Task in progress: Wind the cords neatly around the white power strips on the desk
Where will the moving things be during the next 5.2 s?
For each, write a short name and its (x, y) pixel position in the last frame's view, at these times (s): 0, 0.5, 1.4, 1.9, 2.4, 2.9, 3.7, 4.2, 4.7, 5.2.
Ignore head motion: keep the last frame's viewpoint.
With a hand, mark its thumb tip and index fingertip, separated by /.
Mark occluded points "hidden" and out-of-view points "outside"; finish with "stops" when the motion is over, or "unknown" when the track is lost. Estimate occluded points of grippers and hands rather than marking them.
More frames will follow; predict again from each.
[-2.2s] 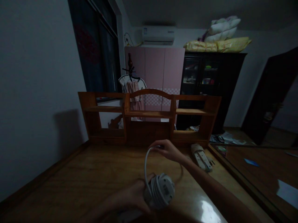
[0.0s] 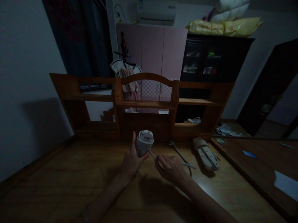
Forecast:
white power strip with grey cord: (142, 149) (152, 155) (155, 158) (150, 153) (152, 155) (151, 151) (150, 155) (159, 166) (154, 156) (130, 139)
left hand: (149, 150)/(135, 134) (154, 159)/(147, 141) (149, 164)/(156, 149) (150, 159)/(146, 141) (148, 162)/(151, 147) (147, 157)/(150, 142) (147, 157)/(158, 150) (152, 169)/(162, 164) (152, 164)/(151, 149) (137, 142)/(126, 133)
right hand: (157, 161)/(159, 163) (155, 160)/(162, 166) (159, 160)/(161, 165) (158, 162)/(162, 165) (158, 159)/(166, 163) (159, 160)/(162, 163) (166, 154)/(164, 149) (169, 152)/(167, 153) (165, 151)/(164, 157) (163, 156)/(160, 156)

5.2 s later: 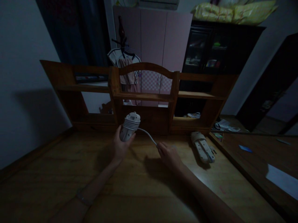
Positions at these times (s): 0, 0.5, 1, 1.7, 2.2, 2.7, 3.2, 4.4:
white power strip with grey cord: (128, 131) (134, 135) (148, 146) (158, 161) (151, 150) (144, 141) (150, 144) (181, 141)
left hand: (134, 134)/(123, 125) (134, 141)/(133, 127) (145, 149)/(155, 141) (152, 164)/(161, 159) (151, 158)/(149, 140) (147, 146)/(140, 130) (146, 152)/(150, 137) (185, 149)/(181, 137)
right hand: (160, 148)/(157, 148) (153, 157)/(152, 155) (166, 148)/(160, 145) (164, 145)/(167, 146) (167, 146)/(165, 148) (153, 150)/(150, 147) (153, 148)/(153, 157) unknown

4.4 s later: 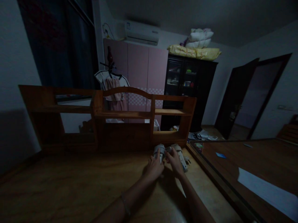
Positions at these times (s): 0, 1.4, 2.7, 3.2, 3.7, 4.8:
white power strip with grey cord: (159, 155) (161, 162) (160, 163) (160, 163) (160, 163) (158, 161)
left hand: (161, 163)/(158, 151) (164, 162)/(165, 151) (150, 156)/(146, 145) (108, 161)/(106, 167) (108, 159)/(103, 170) (111, 160)/(105, 170)

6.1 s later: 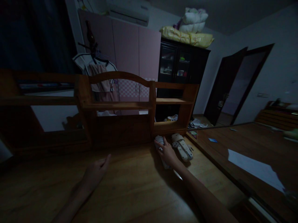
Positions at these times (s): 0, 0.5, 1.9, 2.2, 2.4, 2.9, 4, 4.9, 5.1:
white power strip with grey cord: (162, 152) (163, 152) (162, 151) (162, 151) (162, 152) (162, 152) (162, 152) (161, 152) (151, 151)
right hand: (159, 150)/(156, 141) (159, 150)/(156, 141) (159, 150)/(156, 141) (159, 150)/(157, 141) (159, 150)/(156, 141) (159, 150)/(156, 141) (159, 151)/(157, 140) (159, 153)/(162, 141) (147, 150)/(154, 139)

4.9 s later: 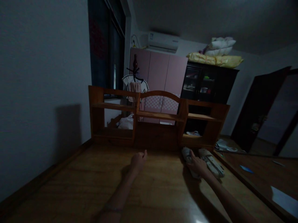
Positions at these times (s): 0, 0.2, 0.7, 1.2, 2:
white power strip with grey cord: (190, 162) (182, 158) (133, 147) (116, 150) (121, 151)
right hand: (189, 163)/(192, 152) (179, 156)/(184, 148) (132, 153)/(136, 144) (116, 154)/(120, 145) (127, 157)/(126, 148)

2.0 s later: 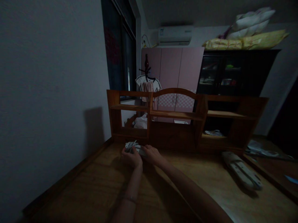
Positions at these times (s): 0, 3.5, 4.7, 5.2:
white power strip with grey cord: (137, 151) (140, 151) (145, 149) (144, 150)
right hand: (143, 156)/(142, 147) (165, 151)/(163, 149) (186, 169)/(187, 177) (185, 173)/(187, 181)

